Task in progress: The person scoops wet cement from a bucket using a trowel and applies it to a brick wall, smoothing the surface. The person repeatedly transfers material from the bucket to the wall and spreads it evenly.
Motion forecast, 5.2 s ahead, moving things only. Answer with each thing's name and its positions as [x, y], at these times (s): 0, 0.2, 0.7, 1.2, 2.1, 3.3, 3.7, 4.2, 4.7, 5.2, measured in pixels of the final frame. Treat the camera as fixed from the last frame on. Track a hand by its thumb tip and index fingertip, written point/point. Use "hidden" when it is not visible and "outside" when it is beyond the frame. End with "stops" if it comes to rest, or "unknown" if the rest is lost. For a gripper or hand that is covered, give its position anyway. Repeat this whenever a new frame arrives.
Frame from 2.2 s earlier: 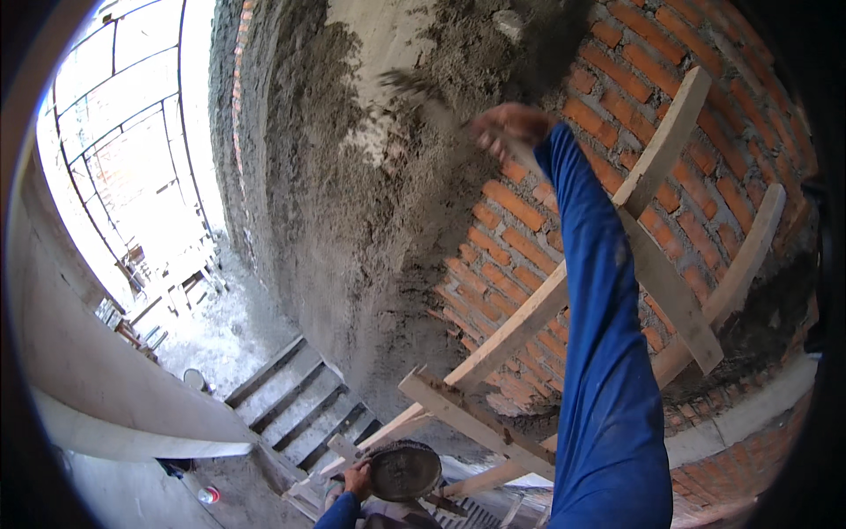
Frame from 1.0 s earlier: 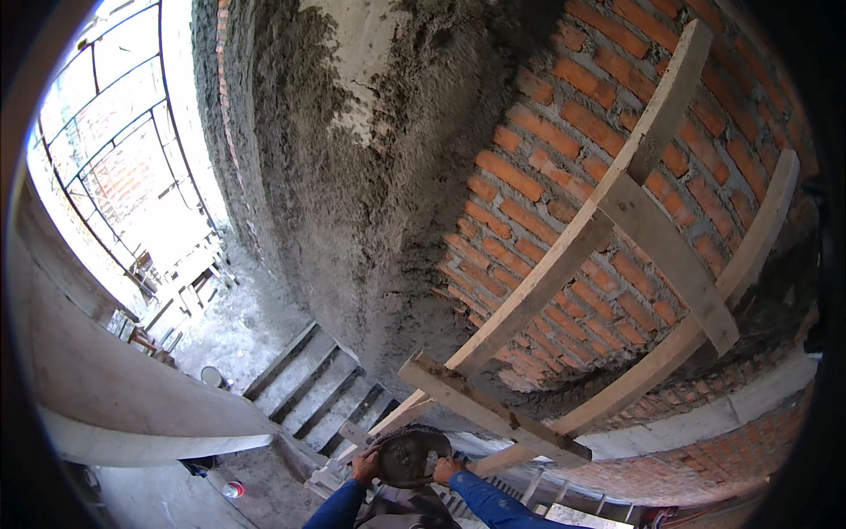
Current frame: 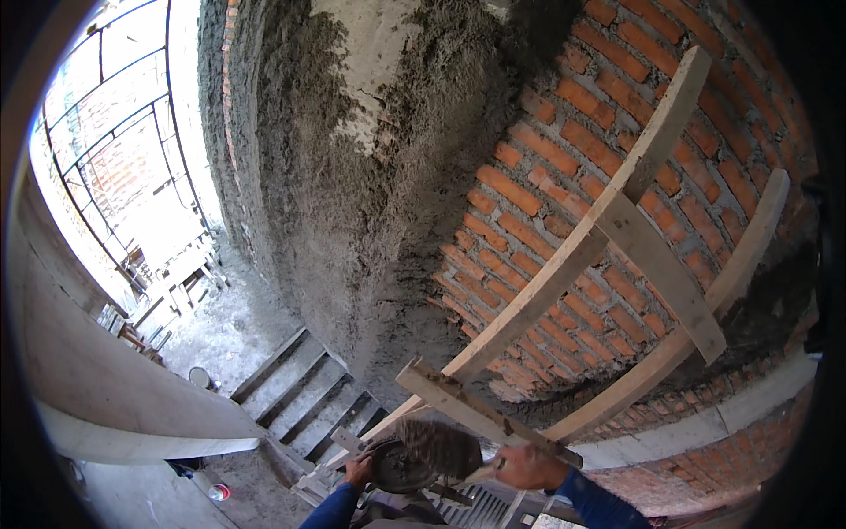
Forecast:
steel trowel with wooden handle: [447, 451] [432, 360] [364, 74] [437, 314] [420, 476] [435, 187] [566, 37] [433, 475] [409, 470] [408, 470]
right hand: [496, 475]/[500, 466] [501, 397]/[509, 377] [403, 73]/[387, 94] [496, 365]/[504, 367] [431, 487]/[439, 488] [528, 207]/[528, 228] [584, 63]/[590, 83] [467, 488]/[472, 487] [422, 480]/[426, 477] [434, 486]/[441, 481]

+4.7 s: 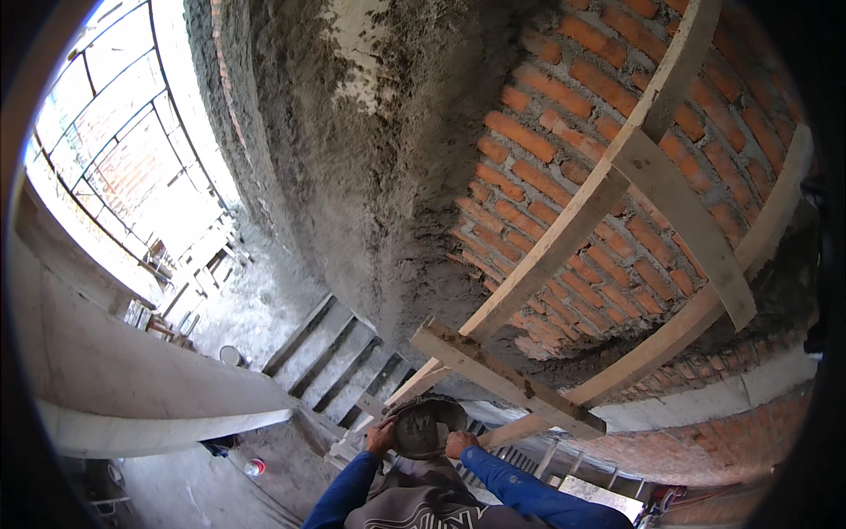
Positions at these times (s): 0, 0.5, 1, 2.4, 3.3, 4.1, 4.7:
steel trowel with wooden handle: [434, 434] [432, 433] [460, 432] [465, 378] [432, 432] [425, 319] [476, 173]
right hand: [446, 443]/[450, 441] [458, 451]/[465, 444] [498, 454]/[506, 443] [525, 403]/[524, 394] [462, 451]/[469, 445] [519, 343]/[536, 339] [528, 222]/[545, 227]

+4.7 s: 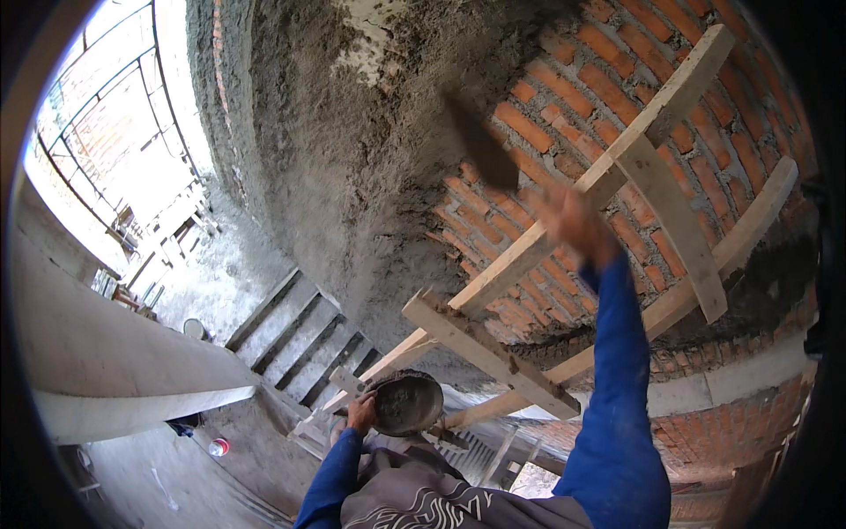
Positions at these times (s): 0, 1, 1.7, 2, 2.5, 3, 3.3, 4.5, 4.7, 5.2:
steel trowel with wooden handle: [486, 152] [407, 410] [472, 339] [471, 223] [582, 9] [430, 412] [413, 407] [451, 385] [452, 271] outside
right hand: [532, 203]/[545, 210] [426, 426]/[432, 424] [530, 376]/[538, 370] [578, 256]/[587, 270] [605, 32]/[612, 48] [451, 423]/[453, 421] [414, 416]/[416, 417] [514, 415]/[515, 402] [542, 315]/[557, 305] outside

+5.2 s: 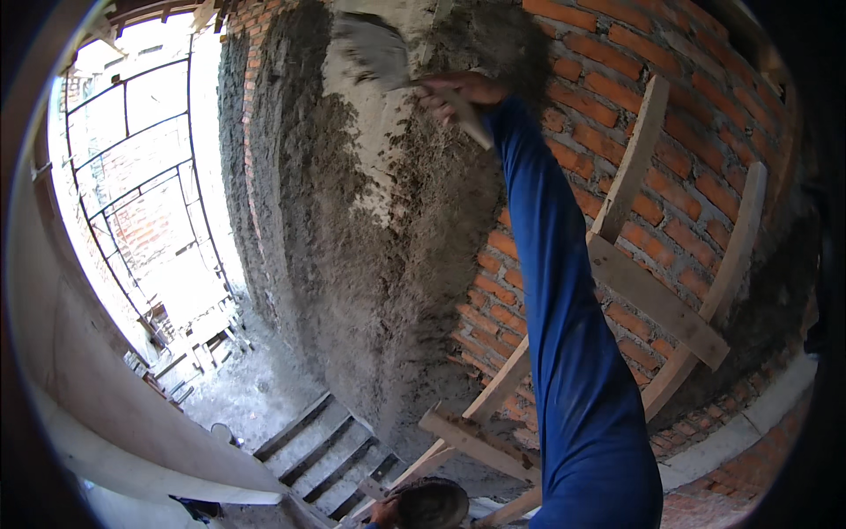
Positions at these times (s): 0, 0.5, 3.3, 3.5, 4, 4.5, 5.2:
steel trowel with wooden handle: [381, 56] [480, 253] [531, 96] [520, 90] [493, 108] [486, 107] [455, 501]
right hand: [426, 71]/[417, 90] [536, 305]/[537, 316] [524, 107]/[532, 119] [513, 126]/[525, 127] [495, 139]/[507, 135] [488, 140]/[499, 131] [484, 512]/[487, 507]

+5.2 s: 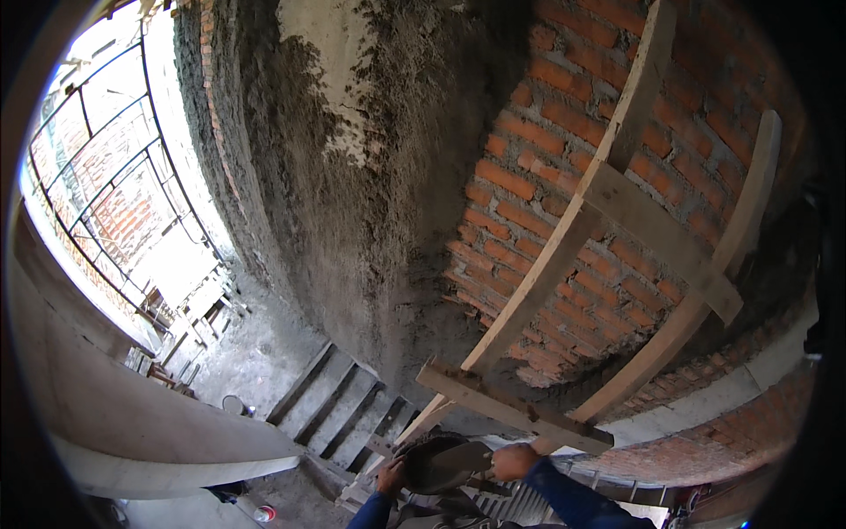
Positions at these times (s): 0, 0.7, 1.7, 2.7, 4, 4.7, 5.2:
steel trowel with wooden handle: [463, 458] [444, 464] [458, 439] [424, 147] [445, 468] [392, 351] [374, 206]
right hand: [493, 467]/[495, 462] [445, 471]/[452, 465] [505, 460]/[512, 447] [457, 189]/[473, 207] [468, 482]/[477, 480] [443, 379]/[455, 367] [375, 212]/[379, 221]

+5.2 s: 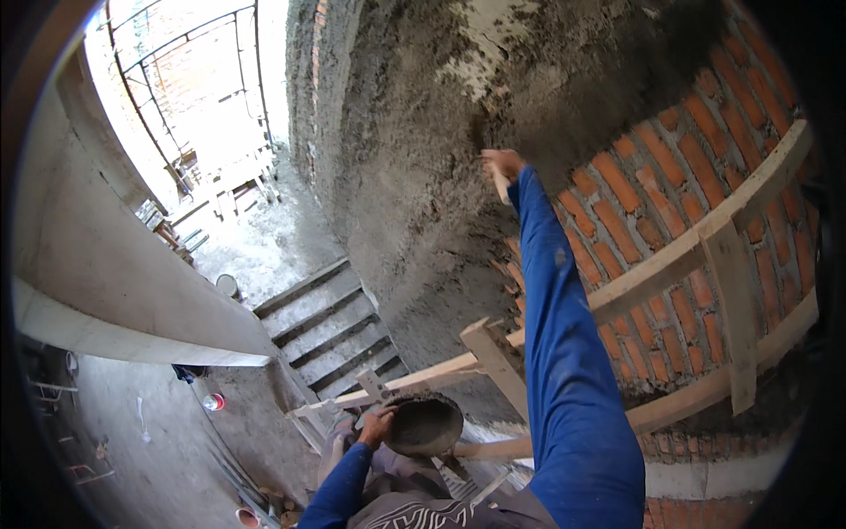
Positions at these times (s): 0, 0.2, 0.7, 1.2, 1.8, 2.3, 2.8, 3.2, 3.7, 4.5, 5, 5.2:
steel trowel with wooden handle: [485, 143] [534, 123] [462, 430] [419, 431] [437, 418] [426, 228] [496, 134] [464, 318] [441, 423] [424, 430] [454, 341] [463, 237]
right hand: [485, 149]/[483, 161] [537, 162]/[540, 170] [481, 453]/[484, 455] [426, 442]/[433, 442] [466, 452]/[472, 445] [468, 273]/[479, 267] [494, 157]/[496, 171] [518, 371]/[522, 369] [445, 436]/[447, 436] [449, 453]/[459, 456] [505, 388]/[510, 384] [502, 278]/[512, 277]

